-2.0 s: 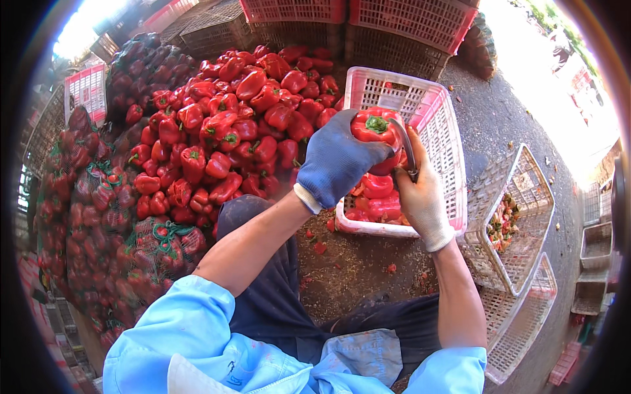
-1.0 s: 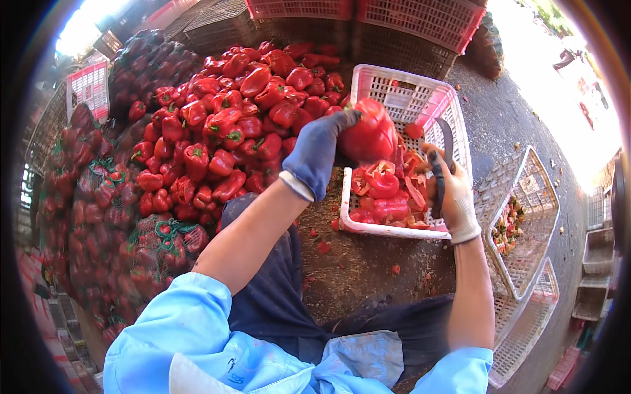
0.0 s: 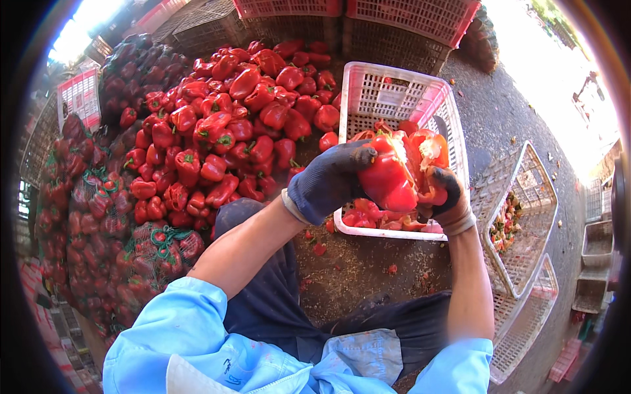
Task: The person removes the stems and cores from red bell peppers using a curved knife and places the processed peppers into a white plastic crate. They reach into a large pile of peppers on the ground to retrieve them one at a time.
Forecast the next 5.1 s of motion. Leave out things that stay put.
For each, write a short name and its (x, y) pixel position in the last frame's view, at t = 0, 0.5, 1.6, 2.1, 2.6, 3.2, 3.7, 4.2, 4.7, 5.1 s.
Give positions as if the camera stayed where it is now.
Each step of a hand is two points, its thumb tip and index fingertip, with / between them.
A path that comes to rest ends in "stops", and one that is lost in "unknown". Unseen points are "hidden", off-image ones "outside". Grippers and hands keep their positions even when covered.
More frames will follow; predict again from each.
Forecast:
curved knife: (438, 149) (436, 148) (512, 166) (418, 162) (412, 161) (412, 159) (419, 163) (484, 165) (512, 167) (508, 166)
large red bell pepper: (399, 169) (394, 178) (394, 169) (401, 172) (392, 172) (387, 160) (397, 167) (389, 166) (394, 163) (480, 165)
left hand: (372, 149)/(395, 148) (389, 167)/(398, 156) (390, 189)/(386, 148) (398, 196)/(395, 148) (380, 137)/(397, 144) (372, 149)/(373, 147) (380, 152)/(380, 150) (379, 138)/(392, 143) (382, 138)/(394, 135) (409, 123)/(399, 102)
right hand: (424, 177)/(418, 177) (419, 166)/(425, 142) (500, 172)/(493, 172) (396, 173)/(396, 174) (381, 178)/(383, 172) (378, 175)/(383, 158) (391, 176)/(391, 168) (460, 166)/(456, 178) (511, 160)/(487, 177) (489, 161)/(479, 167)

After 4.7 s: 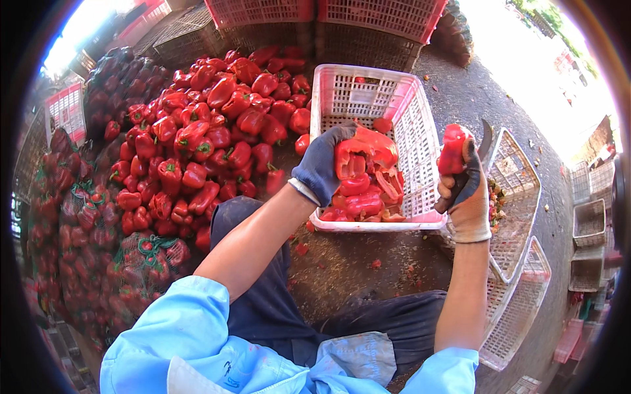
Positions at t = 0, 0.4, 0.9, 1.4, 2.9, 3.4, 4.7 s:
curved knife: (482, 148) (477, 147) (418, 157) (423, 160) (459, 236) (449, 229) (426, 222)
large red bell pepper: (363, 156) (448, 149) (395, 169) (386, 187) (424, 242) (410, 231) (395, 227)
left hand: (350, 132)/(362, 128) (375, 116)/(365, 97) (398, 165)/(403, 148) (396, 162)/(404, 152) (332, 158)/(355, 165) (401, 229)/(402, 202) (392, 212)/(391, 215)
right hand: (480, 141)/(457, 161) (456, 144)/(448, 152) (394, 185)/(394, 177) (391, 182)/(391, 181) (452, 232)/(423, 240) (432, 229)/(413, 226) (386, 237)/(402, 207)

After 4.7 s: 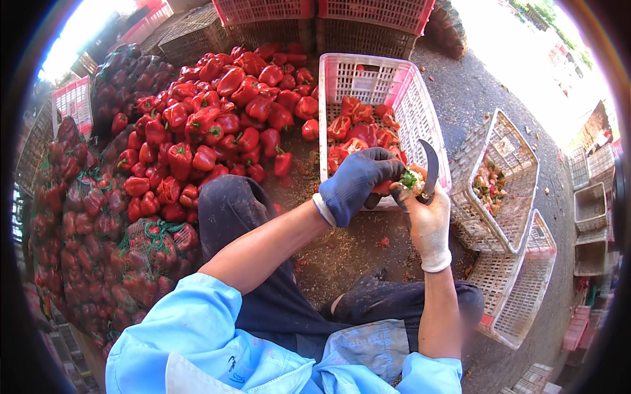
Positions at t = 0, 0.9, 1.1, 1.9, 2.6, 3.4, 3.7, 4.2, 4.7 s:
curved knife: (432, 172) (458, 169) (490, 162) (506, 173) (495, 156) (383, 124) (377, 122) (379, 138) (381, 99)
large red bell pepper: (404, 179) (437, 182) (467, 174) hidden hidden hidden hidden hidden hidden
red bell pepper: hidden hidden (273, 218) (256, 200) (274, 189) (340, 118) (358, 119) (342, 88) (350, 99)
left hand: (400, 165)/(399, 170) (373, 134)/(367, 115) (348, 128)/(341, 127) (275, 216)/(274, 212) (271, 185)/(270, 167) (339, 129)/(332, 100) (359, 128)/(351, 111) (343, 99)/(332, 85) (351, 118)/(347, 94)
right hand: (397, 188)/(409, 161) (445, 180)/(433, 180) (479, 171)/(467, 172) (495, 179)/(492, 184) (474, 162)/(469, 161) (375, 146)/(372, 115) (375, 141)/(375, 113) (381, 157)/(379, 151) (364, 109)/(370, 102)

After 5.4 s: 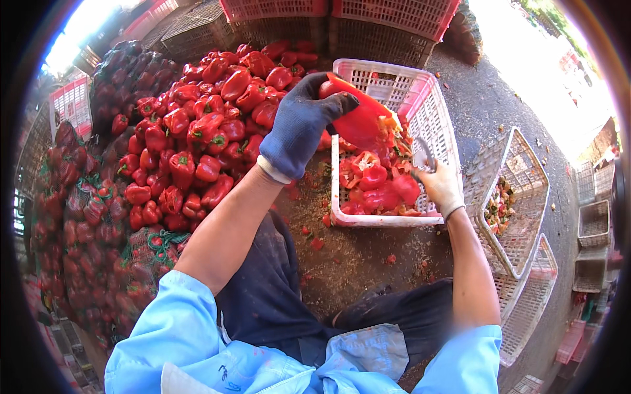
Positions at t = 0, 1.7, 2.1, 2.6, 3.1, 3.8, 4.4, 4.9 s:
curved knife: (428, 156) (522, 186) (497, 168) (463, 156) (395, 131) (385, 161) (432, 116) (437, 124)
red bell pepper with long stem: (291, 175) (291, 175) (297, 169) (293, 159) (357, 124) (359, 88) (388, 145) (398, 145)
left hand: (350, 97)/(343, 82) (281, 175)/(272, 155) (297, 172)/(295, 162) (292, 156)/(285, 144) (354, 117)/(342, 97) (353, 78)/(344, 67) (384, 139)/(381, 126) (394, 137)/(396, 117)
right hand: (413, 167)/(420, 167) (508, 191)/(507, 188) (482, 173)/(482, 178) (452, 168)/(451, 162) (382, 154)/(387, 118) (380, 184)/(380, 174) (407, 132)/(401, 122) (424, 140)/(415, 136)

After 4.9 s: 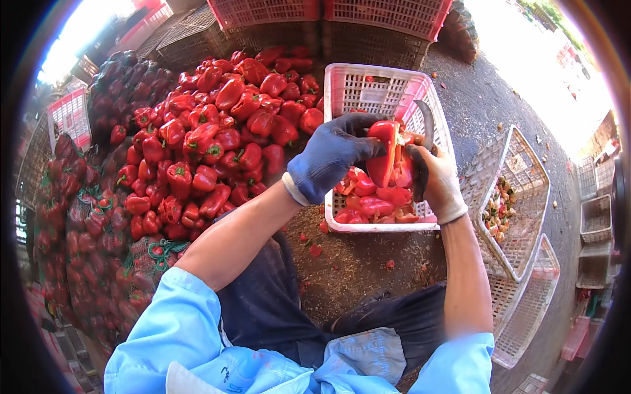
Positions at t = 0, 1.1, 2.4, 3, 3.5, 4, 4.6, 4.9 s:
curved knife: (428, 128) (409, 134) (437, 141) (445, 143) (526, 174) (514, 175) (495, 164) (431, 147)
red bell pepper with long stem: (387, 153) (376, 146) (404, 155) (404, 145) hidden hidden hidden hidden
orange-red bell pepper: hidden hidden hidden hidden (261, 218) (265, 222) (269, 205) (260, 156)
left hand: (382, 145)/(384, 123) (366, 126)/(378, 119) (393, 162)/(398, 135) (388, 155)/(393, 126) (317, 108)/(315, 91) (261, 220)/(264, 208) (273, 211)/(269, 195) (259, 143)/(276, 143)
right hand: (415, 146)/(406, 141) (392, 162)/(390, 152) (426, 137)/(408, 161) (438, 133)/(418, 159) (527, 170)/(513, 168) (505, 185)/(502, 192) (481, 173)/(480, 176) (421, 146)/(413, 149)

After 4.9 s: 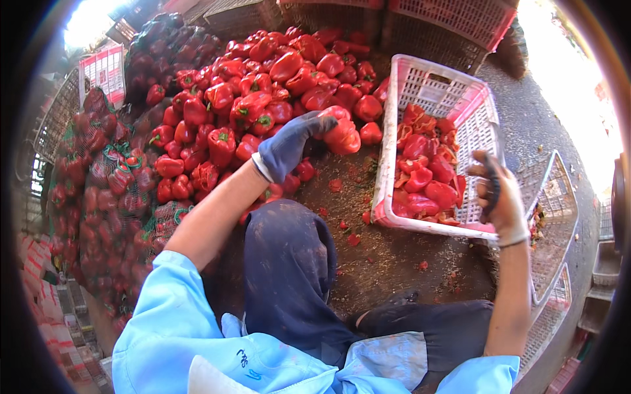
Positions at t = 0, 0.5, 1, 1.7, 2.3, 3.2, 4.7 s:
curved knife: (494, 158) (465, 142) (473, 142) (481, 135) (460, 155) (478, 163) (539, 220)
orange-red bell pepper: (340, 131) (437, 159) (447, 147) (449, 150) (431, 137) (477, 149) (525, 230)
left hand: (330, 119)/(345, 122) (428, 133)/(432, 159) (446, 149)/(446, 152) (427, 115)/(438, 132) (402, 99)/(427, 106) (465, 138)/(464, 147) (537, 215)/(538, 215)
right hand: (486, 155)/(476, 156) (435, 160)/(433, 145) (455, 152)/(448, 158) (455, 146)/(449, 131) (430, 165)/(439, 141) (463, 162)/(464, 155) (536, 231)/(549, 212)

